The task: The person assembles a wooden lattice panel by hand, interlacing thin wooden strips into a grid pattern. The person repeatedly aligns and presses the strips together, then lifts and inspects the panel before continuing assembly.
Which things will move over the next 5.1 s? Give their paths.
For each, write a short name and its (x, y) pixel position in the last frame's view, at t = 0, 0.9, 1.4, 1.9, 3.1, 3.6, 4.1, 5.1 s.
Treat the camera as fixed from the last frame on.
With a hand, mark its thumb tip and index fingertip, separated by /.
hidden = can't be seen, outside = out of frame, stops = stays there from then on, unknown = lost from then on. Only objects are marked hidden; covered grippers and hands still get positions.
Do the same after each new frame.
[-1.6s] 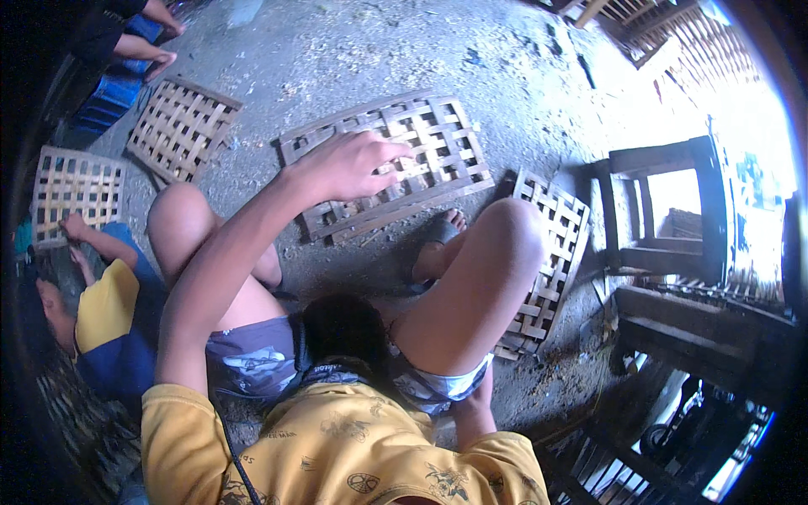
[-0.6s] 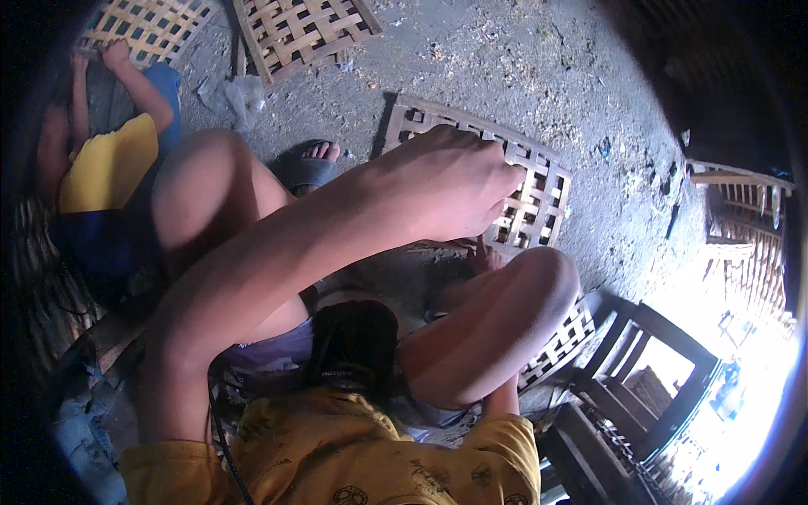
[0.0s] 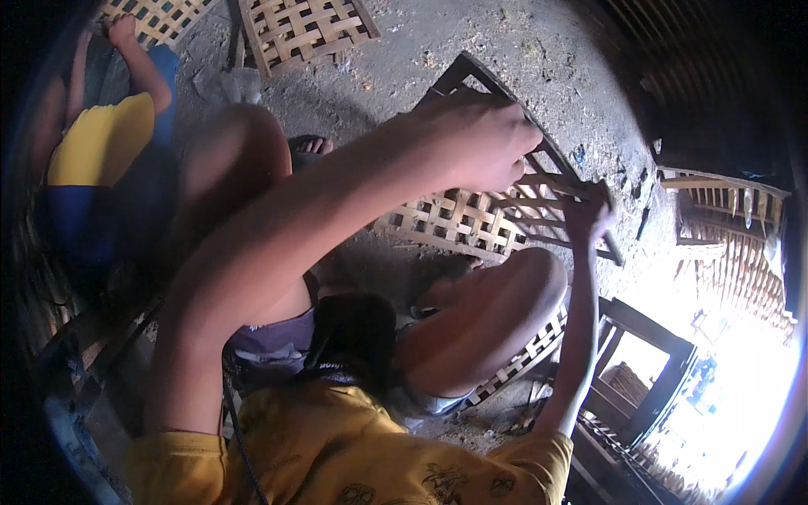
woven wooden lattice panel: (520, 177) (527, 178) (616, 167) (594, 153) (561, 229) (561, 221) (563, 233) (539, 221)
thin flat wooden strip: (533, 202) (542, 198) hidden hidden (589, 168) (549, 172) (519, 169) (520, 169)
left hand: (504, 159)/(510, 133) (499, 141)/(514, 98) outside outside/(505, 37) (539, 132)/(509, 152) (534, 127)/(508, 150) (539, 137)/(498, 153) (537, 140)/(530, 142)
right hand: (561, 185)/(565, 184) (571, 192)/(578, 193) (639, 270)/(642, 260) (607, 235)/(611, 232) (574, 195)/(573, 188) (545, 203)/(545, 193) (503, 200)/(507, 194) (498, 203)/(508, 184)

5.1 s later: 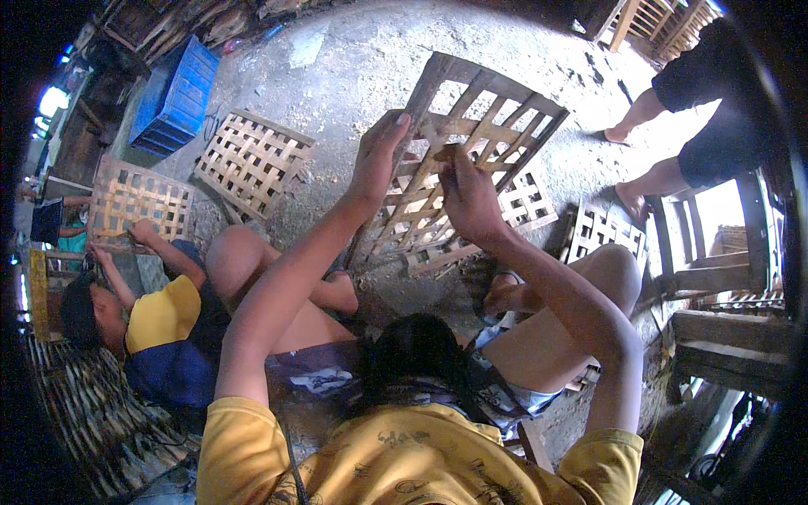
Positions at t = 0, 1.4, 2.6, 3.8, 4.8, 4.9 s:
woven wooden lattice panel: (448, 158) (455, 160) (449, 161) (464, 158) (439, 168) (433, 168)
thin flat wooden strip: (434, 140) (458, 113) (450, 144) hidden (470, 136) (469, 144)
left hand: (404, 114)/(419, 118) (409, 117)/(423, 118) (411, 115)/(422, 126) (416, 123)/(430, 128) (427, 216)/(415, 170) (431, 233)/(410, 182)
right hand: (441, 175)/(438, 157) (465, 135)/(462, 128) (468, 150)/(471, 157) (454, 185)/(445, 177) (483, 148)/(487, 145) (479, 154)/(483, 150)

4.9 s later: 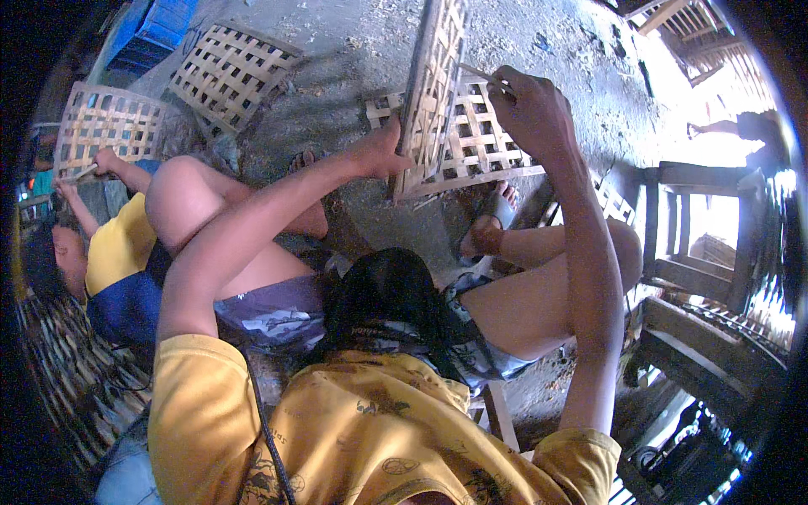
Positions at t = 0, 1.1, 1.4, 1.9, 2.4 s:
woven wooden lattice panel: (432, 95) (417, 117) (395, 105) (406, 73) (428, 81)
thin flat wooden strip: (481, 74) (494, 74) (490, 75) (499, 75) (516, 65)
left hand: (418, 164)/(402, 106) (365, 56)/(388, 33) (376, 35)/outside (404, 18)/outside (420, 3)/outside
right hand: (492, 87)/(496, 85) (498, 83)/(508, 74) (494, 87)/(507, 76) (508, 89)/(517, 75) (516, 73)/(529, 57)

